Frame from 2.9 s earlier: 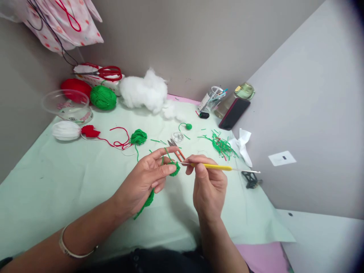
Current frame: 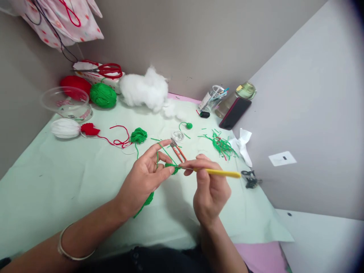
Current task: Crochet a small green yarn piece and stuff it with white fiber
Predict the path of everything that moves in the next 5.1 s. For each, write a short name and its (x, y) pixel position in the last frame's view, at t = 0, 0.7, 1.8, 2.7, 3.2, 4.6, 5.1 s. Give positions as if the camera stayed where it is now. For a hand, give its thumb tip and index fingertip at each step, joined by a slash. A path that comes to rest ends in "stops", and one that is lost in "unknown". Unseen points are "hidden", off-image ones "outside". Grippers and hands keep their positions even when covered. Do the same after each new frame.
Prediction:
yellow-handled crochet hook: (221, 173) (205, 188) (189, 207) (212, 173) (213, 188) (213, 164) (221, 178)
left hand: (178, 168)/(173, 142) (184, 168)/(178, 146) (181, 168)/(180, 152) (182, 167)/(185, 152) (179, 167)/(177, 151) (176, 166)/(180, 154) (175, 169)/(177, 154)
right hand: (200, 168)/(189, 167) (184, 171)/(176, 166) (181, 175)/(173, 170) (193, 165)/(185, 163) (187, 174)/(177, 169) (203, 164)/(193, 163) (199, 174)/(189, 169)

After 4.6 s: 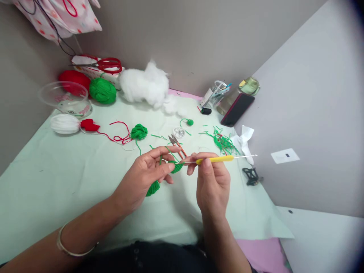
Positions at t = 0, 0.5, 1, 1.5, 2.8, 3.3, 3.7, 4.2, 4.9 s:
yellow-handled crochet hook: (215, 159) (224, 173) (209, 190) (216, 172) (217, 161) (226, 173) (216, 181) (216, 169) (213, 166)
left hand: (177, 161)/(181, 149) (176, 164)/(178, 150) (179, 167)/(179, 150) (180, 161)/(184, 148) (175, 162)/(177, 153) (176, 157)/(181, 148) (184, 164)/(184, 147) stops
right hand: (205, 159)/(195, 158) (201, 169)/(190, 164) (188, 171)/(179, 167) (197, 164)/(187, 161) (202, 161)/(192, 161) (203, 167)/(194, 162) (192, 169)/(184, 165) (197, 164)/(189, 160) (195, 163)/(187, 161)

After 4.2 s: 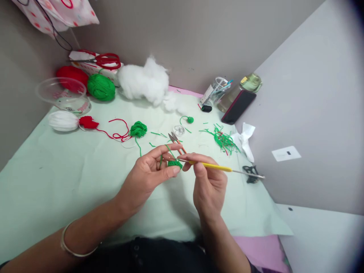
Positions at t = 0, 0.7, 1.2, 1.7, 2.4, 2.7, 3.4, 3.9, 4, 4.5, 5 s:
yellow-handled crochet hook: (216, 167) (213, 164) (211, 173) (214, 166) (219, 161) (226, 172) (217, 161) (224, 185) (222, 188) (228, 173) (216, 167)
small green crochet piece: (175, 165) (177, 166) (179, 167) (180, 170) (173, 166) (172, 164) (173, 165) stops
left hand: (184, 164)/(183, 146) (183, 163)/(179, 143) (182, 158)/(180, 141) (184, 165)/(187, 149) (176, 164)/(179, 149) (176, 165)/(178, 150) (175, 162)/(178, 150) (180, 165)/(180, 147) (180, 165)/(179, 146) (177, 160)/(182, 150) (179, 161)/(181, 147)
right hand: (196, 161)/(189, 158) (194, 161)/(186, 158) (191, 164)/(182, 161) (195, 160)/(188, 158) (207, 160)/(197, 160) (203, 167)/(191, 163) (203, 159)/(193, 158) (200, 170)/(187, 165) (199, 171)/(187, 166) (208, 167)/(197, 163) (194, 162)/(186, 158)

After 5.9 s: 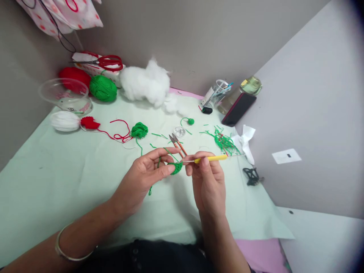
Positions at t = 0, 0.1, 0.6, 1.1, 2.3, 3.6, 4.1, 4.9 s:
yellow-handled crochet hook: (212, 159) (212, 159) (209, 193) (212, 164) (220, 168) (206, 197) (215, 178) (214, 166)
left hand: (177, 163)/(180, 152) (177, 164)/(180, 151) (177, 169)/(177, 150) (178, 167)/(179, 148) (177, 163)/(180, 149) (178, 168)/(176, 149) (181, 168)/(183, 153) (181, 171)/(185, 153)
right hand: (204, 156)/(194, 158) (204, 157)/(193, 159) (188, 176)/(177, 172) (194, 164)/(187, 161) (200, 165)/(192, 164) (184, 175)/(174, 172) (190, 168)/(182, 165) (197, 163)/(189, 162)

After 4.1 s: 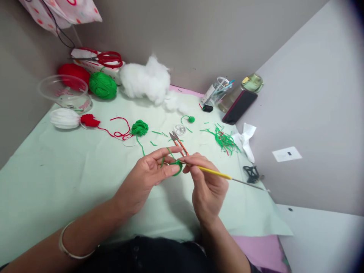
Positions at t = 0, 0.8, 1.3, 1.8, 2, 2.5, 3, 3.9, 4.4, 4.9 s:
yellow-handled crochet hook: (216, 174) (215, 162) (224, 168) (230, 170) (219, 173) (214, 171) (236, 229) outside outside outside
small green crochet piece: (177, 168) (180, 170) (173, 166) (175, 165) (177, 165) (179, 174) (185, 218) outside (184, 253) (182, 255)
left hand: (181, 165)/(183, 149) (182, 168)/(186, 149) (179, 167)/(181, 150) (180, 160)/(185, 148) (184, 164)/(185, 148) (184, 167)/(188, 154) (192, 217)/(194, 185) outside/(204, 229) (194, 258)/(190, 211) (192, 257)/(195, 217)
right hand: (190, 164)/(183, 161) (197, 159)/(190, 158) (205, 166)/(194, 164) (209, 166)/(199, 162) (192, 165)/(185, 162) (198, 167)/(190, 166) (203, 216)/(198, 216) outside/(228, 269) (191, 264)/outside (209, 258)/(197, 258)

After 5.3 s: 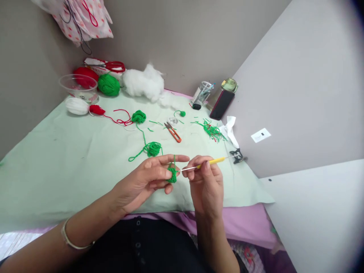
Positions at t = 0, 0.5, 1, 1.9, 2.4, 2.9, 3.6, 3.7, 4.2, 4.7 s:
yellow-handled crochet hook: (210, 162) (213, 165) (221, 183) (191, 201) (212, 169) (209, 166) (184, 209) (216, 186) (212, 172) (213, 169)
small green crochet piece: (172, 175) (178, 173) (171, 172) (168, 167) (176, 172) (169, 169) (170, 167) (166, 165) (168, 172) (172, 170)
left hand: (178, 173)/(189, 158) (177, 166)/(185, 155) (173, 169)/(180, 158) (178, 167)/(177, 150) (175, 169)/(180, 153) (175, 171)/(179, 152) (175, 163)/(176, 149) (172, 160)/(175, 150) (174, 168)/(178, 149) (173, 164)/(180, 155)
right hand: (206, 159)/(195, 166) (203, 162)/(194, 164) (195, 175)/(185, 170) (177, 173)/(171, 168) (192, 163)/(185, 162) (194, 162)/(184, 163) (178, 177)/(167, 172) (191, 172)/(182, 167) (195, 168)/(184, 168) (195, 165)/(187, 165)

